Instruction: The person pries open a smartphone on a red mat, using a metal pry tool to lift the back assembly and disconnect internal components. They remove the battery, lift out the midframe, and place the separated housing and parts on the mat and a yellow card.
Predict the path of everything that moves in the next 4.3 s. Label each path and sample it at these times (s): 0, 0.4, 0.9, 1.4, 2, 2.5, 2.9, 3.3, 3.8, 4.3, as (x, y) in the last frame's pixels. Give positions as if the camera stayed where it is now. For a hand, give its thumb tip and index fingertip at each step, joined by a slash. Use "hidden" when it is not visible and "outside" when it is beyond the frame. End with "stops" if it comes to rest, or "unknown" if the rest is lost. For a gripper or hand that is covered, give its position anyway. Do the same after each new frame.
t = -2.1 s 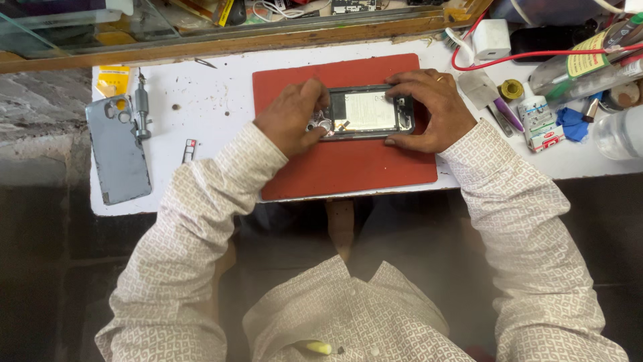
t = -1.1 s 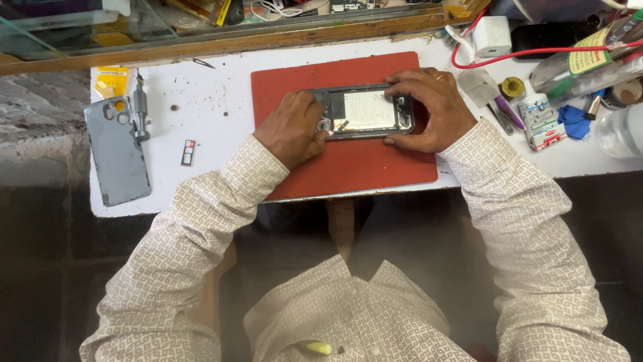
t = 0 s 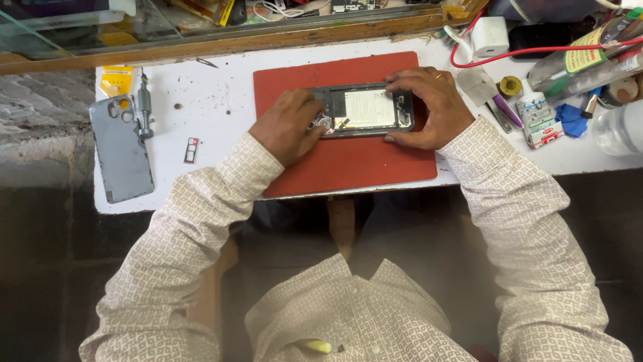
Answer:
grey metal precision screwdriver: (144, 104) (144, 104) (144, 104) (144, 104) (144, 104) (144, 104) (152, 99) (163, 103) (172, 85) (180, 78)
left hand: (322, 131)/(319, 105) (322, 143)/(298, 81) (325, 143)/(308, 75) (330, 145)/(315, 79) (328, 141)/(305, 79) (205, 131)/(202, 127) (163, 114)/(140, 124) (153, 118)/(153, 122) (165, 100)/(145, 99) (155, 75)/(160, 74)
right hand: (390, 141)/(391, 91) (391, 144)/(398, 82) (392, 129)/(399, 79) (399, 125)/(408, 80) (396, 120)/(399, 77) (407, 102)/(411, 80) (418, 82)/(423, 67) (418, 84)/(421, 68) (417, 86)/(418, 69) (416, 91)/(418, 73)

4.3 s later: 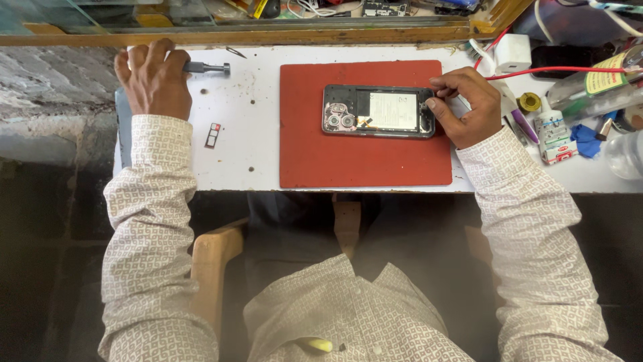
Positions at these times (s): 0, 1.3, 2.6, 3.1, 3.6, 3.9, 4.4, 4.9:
grey metal precision screwdriver: (201, 67) (402, 150) (408, 137) (399, 133) (385, 128) (362, 108) (369, 109) (376, 110)
left hand: (176, 62)/(181, 62) (352, 137)/(358, 132) (346, 151)/(325, 90) (349, 151)/(329, 86) (351, 151)/(336, 79) (343, 150)/(332, 92) (349, 151)/(332, 88) (349, 153)/(332, 89)
right hand: (431, 102)/(435, 84) (401, 157)/(409, 143) (406, 146)/(420, 124) (396, 142)/(407, 122) (386, 134)/(388, 121) (351, 116)/(368, 104) (350, 97)/(361, 86) (357, 99)/(371, 86)

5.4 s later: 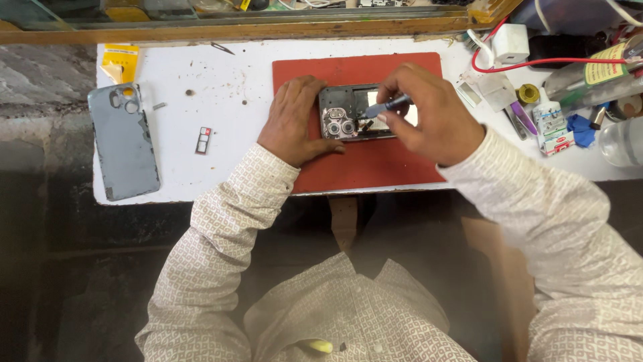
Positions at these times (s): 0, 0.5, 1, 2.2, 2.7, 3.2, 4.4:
grey metal precision screwdriver: (383, 108) (389, 131) (399, 117) (388, 109) (378, 127) (398, 138) (385, 114)
right hand: (382, 115)/(385, 97) (390, 141)/(400, 128) (397, 124)/(414, 109) (373, 109)/(385, 98) (385, 137)/(384, 127) (394, 147)/(411, 136) (385, 120)/(404, 110)

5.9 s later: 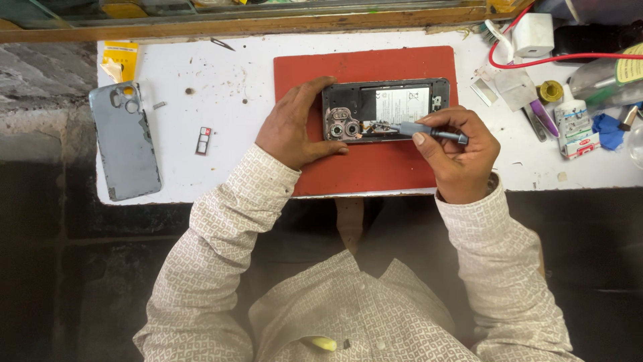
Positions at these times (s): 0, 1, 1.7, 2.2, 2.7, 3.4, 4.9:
grey metal precision screwdriver: (422, 131) (383, 125) (402, 153) (377, 134) hidden hidden (489, 84)
left hand: (346, 153)/(329, 79) (349, 150)/(333, 73) (346, 155)/(332, 74) (346, 153)/(332, 75) (346, 151)/(332, 74) (347, 148)/(336, 72) (335, 132)/(323, 90)
right hand: (418, 135)/(432, 122) (378, 130)/(388, 118) (400, 158)/(417, 149) (373, 137)/(377, 123) (361, 130)/(360, 114) (359, 151)/(362, 118) (443, 126)/(441, 98)

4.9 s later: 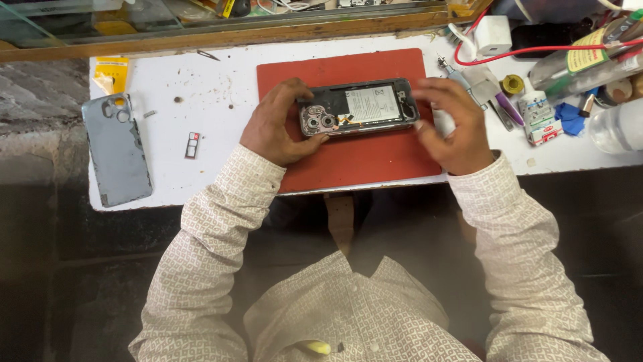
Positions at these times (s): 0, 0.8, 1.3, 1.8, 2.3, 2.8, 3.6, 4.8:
opened smartphone with exposed battery: (358, 109) (352, 108) (356, 104) (352, 111) (353, 112) (364, 108) (387, 52) (371, 92)
left hand: (322, 137)/(307, 96) (321, 143)/(318, 104) (361, 108)/(347, 76) (360, 104)/(342, 78) (363, 105)/(349, 83) (372, 97)/(358, 72) (377, 69)/(367, 56) (373, 67)/(353, 30)
right hand: (423, 125)/(418, 98) (398, 131)/(401, 110) (382, 113)/(404, 84) (378, 111)/(405, 78) (379, 107)/(401, 83) (388, 105)/(407, 84) (396, 102)/(423, 69) (406, 83)/(405, 71)

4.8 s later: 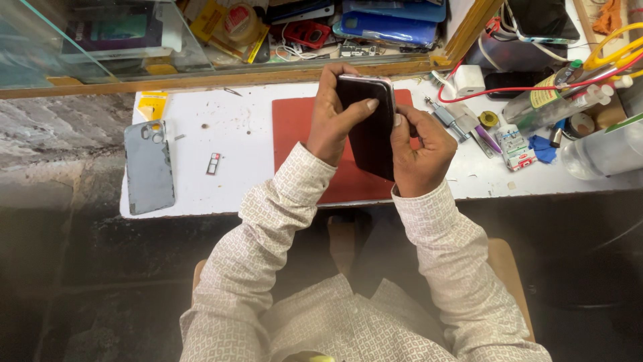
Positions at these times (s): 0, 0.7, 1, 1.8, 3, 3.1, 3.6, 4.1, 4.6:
opened smartphone with exposed battery: (369, 125) (369, 126) (369, 124) (377, 130) (396, 120) (377, 117) (357, 137) stops
left hand: (370, 104)/(353, 75) (374, 131)/(358, 96) (396, 145)/(358, 101) (398, 151)/(367, 109) (387, 138)/(392, 120) (377, 129)/(381, 121) (364, 146)/(369, 144) (371, 148)/(386, 117) (332, 137)/(330, 122)
right hand: (398, 117)/(398, 107) (403, 120)/(401, 112) (401, 124)/(400, 117) (410, 138)/(408, 133) (425, 115)/(425, 113) (423, 126)/(423, 119) (410, 155)/(407, 153) (392, 148)/(395, 150) (383, 143)/(390, 144)

